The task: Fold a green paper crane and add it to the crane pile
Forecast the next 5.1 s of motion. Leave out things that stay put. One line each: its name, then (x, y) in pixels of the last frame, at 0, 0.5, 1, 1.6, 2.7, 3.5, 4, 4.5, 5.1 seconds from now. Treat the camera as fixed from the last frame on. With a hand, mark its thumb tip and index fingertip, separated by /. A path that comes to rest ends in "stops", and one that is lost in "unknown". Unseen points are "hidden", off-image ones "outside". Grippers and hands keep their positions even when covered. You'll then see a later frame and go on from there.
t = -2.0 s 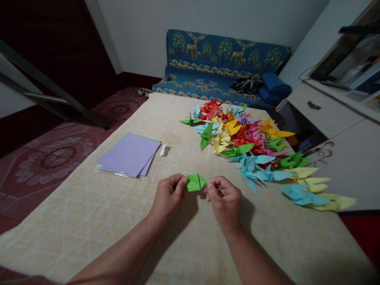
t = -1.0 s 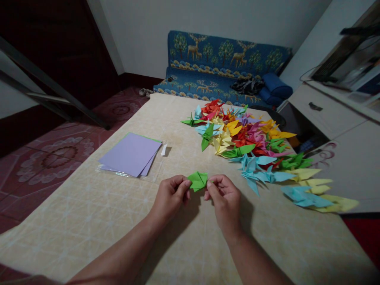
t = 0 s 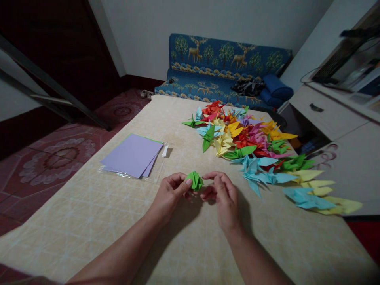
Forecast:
green paper crane: (195, 180) (200, 182) (203, 183) (201, 185) (199, 180) (198, 181) (201, 182) (201, 184) (202, 186)
right hand: (215, 177)/(208, 177) (213, 179)/(215, 175) (219, 182)/(219, 181) (213, 190)/(212, 191) (210, 186)/(214, 184) (206, 187)/(206, 191) (207, 189)/(206, 195) (209, 180)/(210, 172) (213, 181)/(214, 178)

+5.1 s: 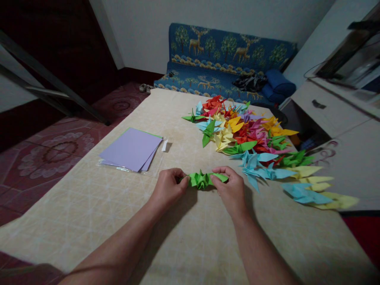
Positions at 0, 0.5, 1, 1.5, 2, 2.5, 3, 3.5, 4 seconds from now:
green paper crane: (201, 180) (200, 180) (199, 176) (202, 174) (198, 177) (198, 174) (197, 178) (198, 180) (198, 172)
left hand: (190, 178)/(189, 185) (188, 178)/(188, 182) (187, 176)/(186, 182) (185, 172)/(185, 175) (185, 174)/(185, 177) (194, 176)/(191, 178) (197, 174)/(192, 180) (196, 176)/(188, 177) (192, 170)/(186, 165)
right hand: (212, 176)/(214, 173) (213, 176)/(211, 176) (214, 177)/(208, 175) (218, 174)/(214, 172) (211, 174)/(212, 169) (206, 176)/(213, 163) (203, 175)/(204, 176) (204, 174)/(204, 179) (207, 175)/(211, 166)

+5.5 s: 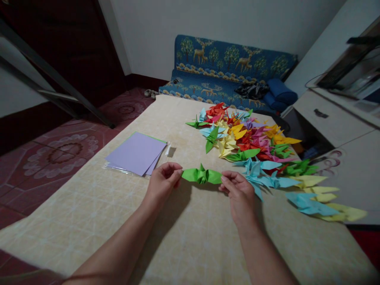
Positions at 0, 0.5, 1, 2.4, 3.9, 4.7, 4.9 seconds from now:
left hand: (185, 171)/(181, 171) (179, 175)/(184, 174) (179, 176)/(185, 177) (181, 165)/(181, 163) (190, 171)/(189, 166) (190, 169)/(189, 165) (198, 173)/(191, 160)
right hand: (221, 176)/(223, 174) (218, 178)/(218, 177) (217, 181)/(211, 179) (213, 174)/(216, 168) (209, 173)/(210, 168) (204, 180)/(206, 175) (206, 177)/(208, 180)

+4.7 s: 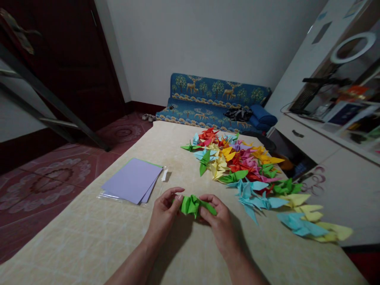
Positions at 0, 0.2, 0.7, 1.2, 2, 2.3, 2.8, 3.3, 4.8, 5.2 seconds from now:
green paper crane: (192, 205) (196, 201) (193, 202) (181, 149) (189, 147) stops
green paper crane: (205, 162) (205, 162) (205, 162) (205, 162) (205, 162) (205, 162) (205, 162) (204, 161) (197, 177) (188, 170)
left hand: (184, 194)/(183, 190) (191, 199)/(185, 185) (191, 198)/(192, 200) (176, 151)/(173, 154) (177, 133)/(177, 133) (186, 144)/(185, 146) (196, 182)/(198, 180) (192, 177)/(193, 174) (194, 177)/(194, 182) (186, 173)/(186, 176)
right hand: (197, 206)/(200, 199) (200, 203)/(202, 205) (203, 200)/(203, 195) (214, 198)/(212, 195) (211, 196)/(206, 194) (208, 197)/(205, 195) (206, 183)/(204, 180) (205, 159)/(202, 161) (203, 153)/(203, 154) (195, 167)/(195, 165)

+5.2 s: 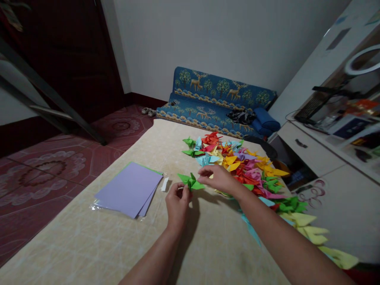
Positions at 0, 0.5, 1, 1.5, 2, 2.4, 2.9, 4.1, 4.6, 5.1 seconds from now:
green paper crane: (191, 182) (200, 167) (199, 167) (199, 167) (199, 167) (202, 172) (202, 174) (206, 174) stops
pale yellow paper crane: (220, 182) (220, 182) (220, 182) (220, 182) (220, 182) (217, 185) (204, 183) (210, 185) stops
left hand: (189, 185)/(189, 188) (188, 183)/(187, 185) (190, 185)/(188, 184) (191, 188)/(191, 185) (189, 172)/(191, 161) (192, 172)/(196, 170) (195, 169)/(196, 170) (192, 163)/(193, 164) (209, 182)/(211, 180) (229, 202)/(233, 198)
right hand: (199, 179)/(198, 176) (208, 167)/(204, 166) (213, 163)/(211, 164) (223, 190)/(219, 182) (224, 192)/(221, 180) (223, 188)/(217, 188) (211, 181)/(205, 184) (223, 178)/(220, 174) (257, 195)/(255, 193) (254, 205)/(250, 198)

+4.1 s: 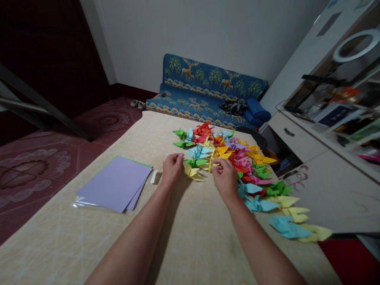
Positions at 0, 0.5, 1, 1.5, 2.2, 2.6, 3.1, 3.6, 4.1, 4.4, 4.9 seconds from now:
light blue paper crane: (249, 190) (249, 190) (246, 197) (253, 198) (219, 176) (213, 177) (221, 181) (221, 181) (224, 195) (226, 194) (227, 176)
green paper crane: (234, 180) (234, 180) (234, 180) (234, 180) (234, 180) (234, 180) (234, 180) (241, 176) (265, 183) (251, 206) (242, 212)
left hand: (182, 154)/(184, 156) (199, 172)/(202, 170) (220, 190)/(223, 187) (204, 191)/(207, 191) (189, 177)/(188, 169) (190, 178)/(190, 173) (191, 178)/(192, 177) (200, 185)/(201, 188) (203, 191)/(208, 184) (209, 182)/(210, 172) (203, 170)/(205, 168)
right hand: (213, 167)/(211, 164) (246, 181)/(245, 180) (243, 191)/(240, 186) (239, 184)/(243, 187) (220, 173)/(218, 172) (214, 177)/(211, 172) (242, 179)/(242, 175) (244, 173)/(242, 174) (265, 182)/(268, 174) (248, 198)/(248, 191) (236, 204)/(235, 199)

